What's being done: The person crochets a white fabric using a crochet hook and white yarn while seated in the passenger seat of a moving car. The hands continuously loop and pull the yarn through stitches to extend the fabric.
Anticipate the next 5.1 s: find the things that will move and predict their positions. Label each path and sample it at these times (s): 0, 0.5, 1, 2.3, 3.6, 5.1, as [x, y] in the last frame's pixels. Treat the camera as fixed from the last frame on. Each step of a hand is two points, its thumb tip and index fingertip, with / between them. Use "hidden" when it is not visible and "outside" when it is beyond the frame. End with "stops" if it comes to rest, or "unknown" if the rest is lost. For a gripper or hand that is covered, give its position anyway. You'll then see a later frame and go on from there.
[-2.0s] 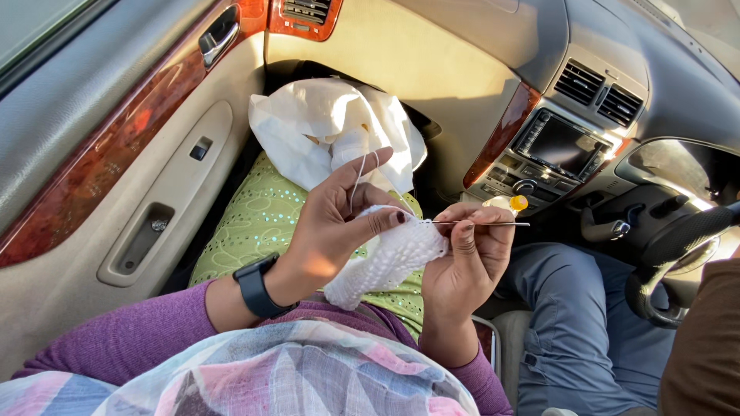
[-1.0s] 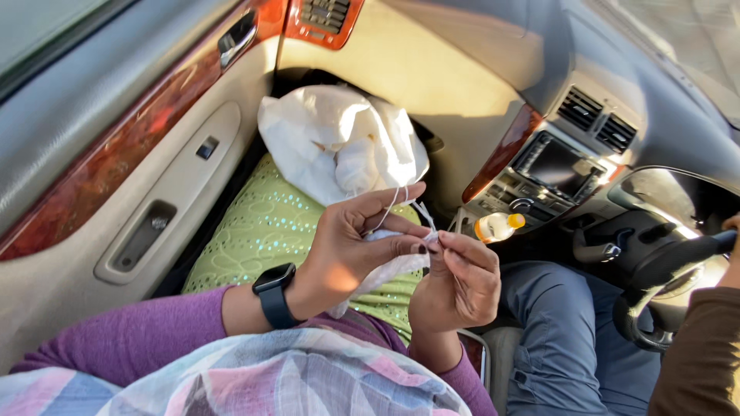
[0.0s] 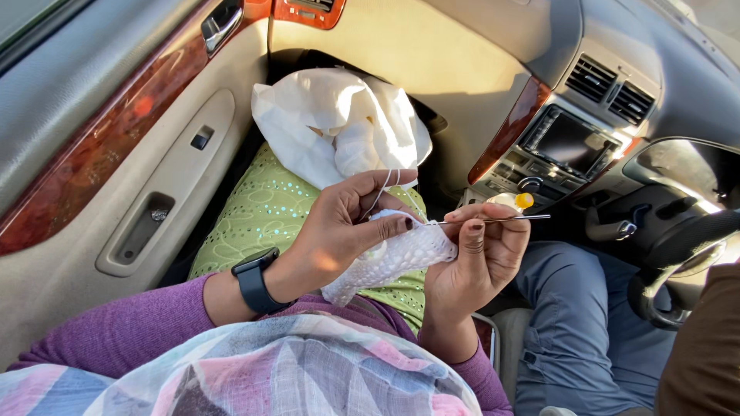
metal crochet hook: [488, 220] [446, 247] [447, 235] [459, 215] [455, 208] [464, 210]
white crocheted fabric: [391, 257] [393, 249] [388, 248] [390, 249] [378, 242] [389, 242]
left hand: [409, 221]/[415, 177] [418, 227]/[418, 158] [414, 220]/[417, 198] [409, 220]/[404, 167] [399, 207]/[385, 147] [403, 212]/[401, 162]
right hand: [477, 222]/[488, 214] [427, 229]/[441, 252] [423, 215]/[438, 232] [455, 216]/[470, 219] [449, 212]/[463, 213] [454, 206]/[460, 210]

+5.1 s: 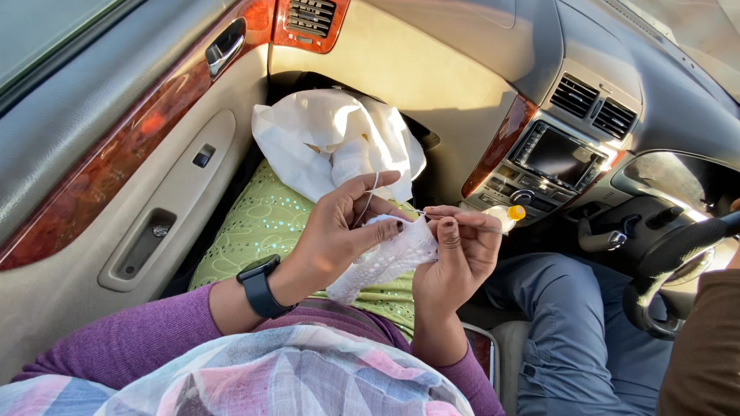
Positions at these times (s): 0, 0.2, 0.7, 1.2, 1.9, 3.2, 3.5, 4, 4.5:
metal crochet hook: [458, 223] [462, 218] [474, 239] [460, 232] [463, 224] [452, 222] [439, 229] [479, 232] [479, 235]
left hand: [400, 226]/[398, 178] [393, 217]/[391, 182] [405, 224]/[402, 177] [393, 219]/[381, 168] [401, 226]/[395, 173] [400, 220]/[397, 179] [398, 227]/[393, 169] [400, 225]/[396, 178] [405, 222]/[401, 176]
right hand: [448, 220]/[455, 223] [455, 216]/[459, 212] [462, 232]/[471, 233] [453, 235]/[467, 235] [454, 222]/[460, 221] [455, 223]/[460, 223] [426, 220]/[440, 234] [468, 229]/[478, 218] [469, 232]/[478, 222]

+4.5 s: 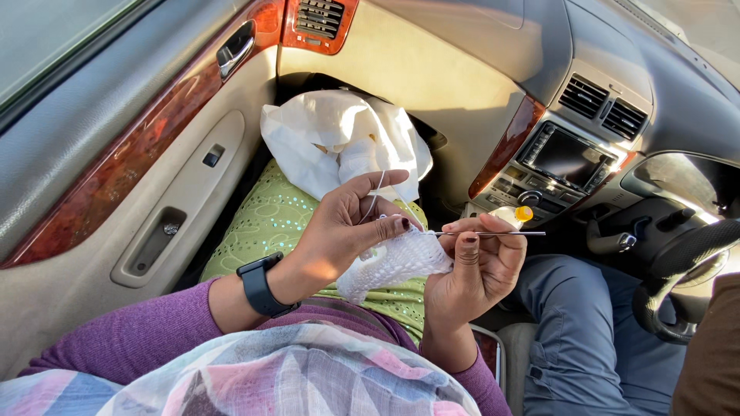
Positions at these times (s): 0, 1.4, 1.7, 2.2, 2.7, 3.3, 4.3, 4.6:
metal crochet hook: [486, 233] [471, 226] [442, 247] [444, 241] [468, 228] [486, 221] [485, 238] [484, 236]
left hand: [411, 221]/[407, 175] [410, 223]/[401, 162] [420, 239]/[412, 176] [422, 239]/[421, 181] [416, 235]/[417, 189] [413, 217]/[418, 184] [410, 216]/[408, 173] [409, 220]/[407, 181]
right hand: [475, 231]/[484, 221] [471, 222]/[475, 228] [419, 227]/[432, 243] [429, 226]/[439, 239] [467, 224]/[473, 232] [481, 223]/[487, 216] [468, 233]/[480, 234] [472, 228]/[482, 230]

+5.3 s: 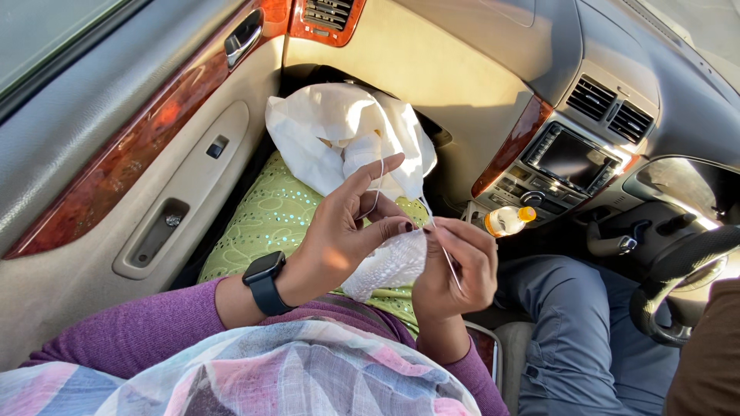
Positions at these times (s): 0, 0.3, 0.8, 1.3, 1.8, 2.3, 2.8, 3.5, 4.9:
metal crochet hook: [442, 244] [471, 228] [465, 226] [476, 225] [442, 249] [453, 256] [469, 227] [465, 236] [401, 185]
white crocheted fabric: [390, 261] [396, 259] [396, 258] [398, 258] [392, 254] [398, 269] [388, 266] [389, 265] [377, 253]
left hand: [413, 223]/[402, 158] [406, 221]/[399, 171] [409, 228]/[404, 181] [409, 227]/[405, 179] [411, 227]/[405, 166] [422, 246]/[419, 176] [423, 238]/[414, 177] [426, 238]/[420, 184] [365, 182]/[365, 185]
right hand: [426, 219]/[434, 233] [460, 224]/[471, 227] [457, 224]/[465, 224] [467, 226]/[474, 215] [419, 240]/[439, 255] [429, 233]/[445, 248] [474, 223]/[473, 225] [465, 234]/[471, 237] [423, 246]/[436, 221]

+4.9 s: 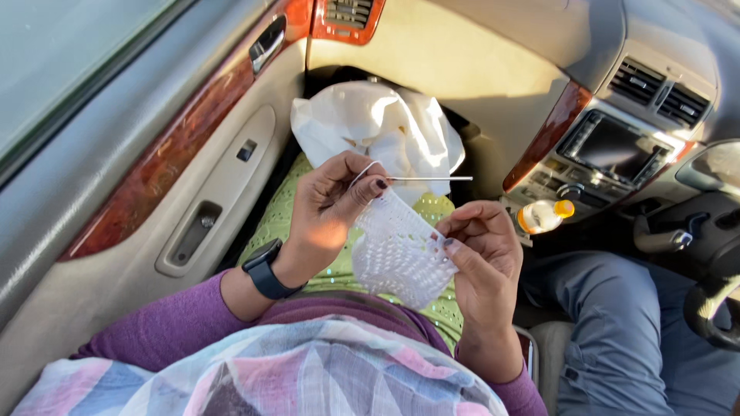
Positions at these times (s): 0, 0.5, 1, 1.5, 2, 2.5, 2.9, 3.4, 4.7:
metal crochet hook: [422, 178] [434, 192] [441, 197] [440, 203] [438, 204] [445, 209] [453, 217] [455, 221] [485, 244]
white crocheted fabric: [399, 248] [399, 244] [397, 243] [392, 243] [395, 242] [395, 244] [399, 249] [397, 250] [417, 269]
left hand: [384, 177]/[384, 179] [395, 187]/[395, 187] [401, 191]/[401, 192] [402, 195]/[402, 196] [401, 198]/[401, 198] [409, 199]/[410, 200] [415, 206]/[418, 207] [415, 208]/[417, 211] [446, 226]/[443, 228]
right hand: [447, 241]/[461, 214] [434, 237]/[456, 213] [427, 236]/[451, 211] [423, 234]/[446, 209] [421, 230]/[444, 205] [422, 230]/[444, 206] [424, 232]/[446, 207] [422, 236]/[443, 210] [438, 244]/[461, 218]

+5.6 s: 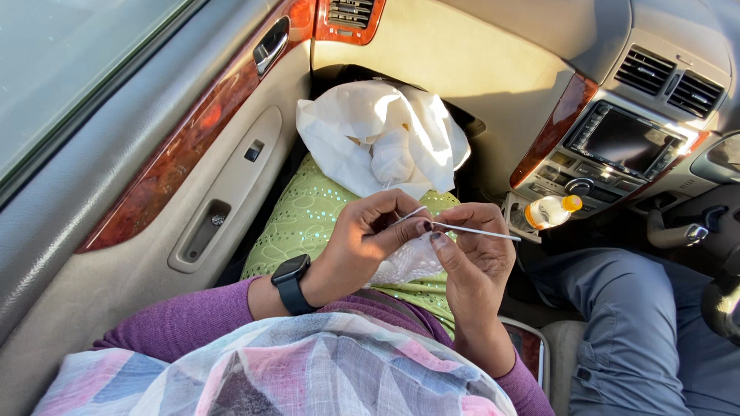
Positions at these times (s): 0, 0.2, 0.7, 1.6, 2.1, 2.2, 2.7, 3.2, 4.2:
metal crochet hook: [471, 230] [476, 232] [469, 217] [476, 215] [482, 220] [481, 220] [499, 228] [503, 230] [506, 242]
left hand: [433, 220]/[433, 219] [433, 217]/[434, 216] [419, 236]/[417, 155] [436, 232]/[418, 151] [436, 230]/[402, 141] [435, 230]/[394, 140] [431, 225]/[397, 139] [431, 225]/[399, 138] [437, 225]/[444, 187]
right hand: [437, 231]/[455, 217] [442, 227]/[455, 221] [455, 213]/[464, 215] [462, 212]/[471, 214] [468, 221]/[477, 219] [467, 220]/[476, 221] [484, 225]/[496, 225] [492, 229]/[504, 226] [488, 236]/[509, 237]

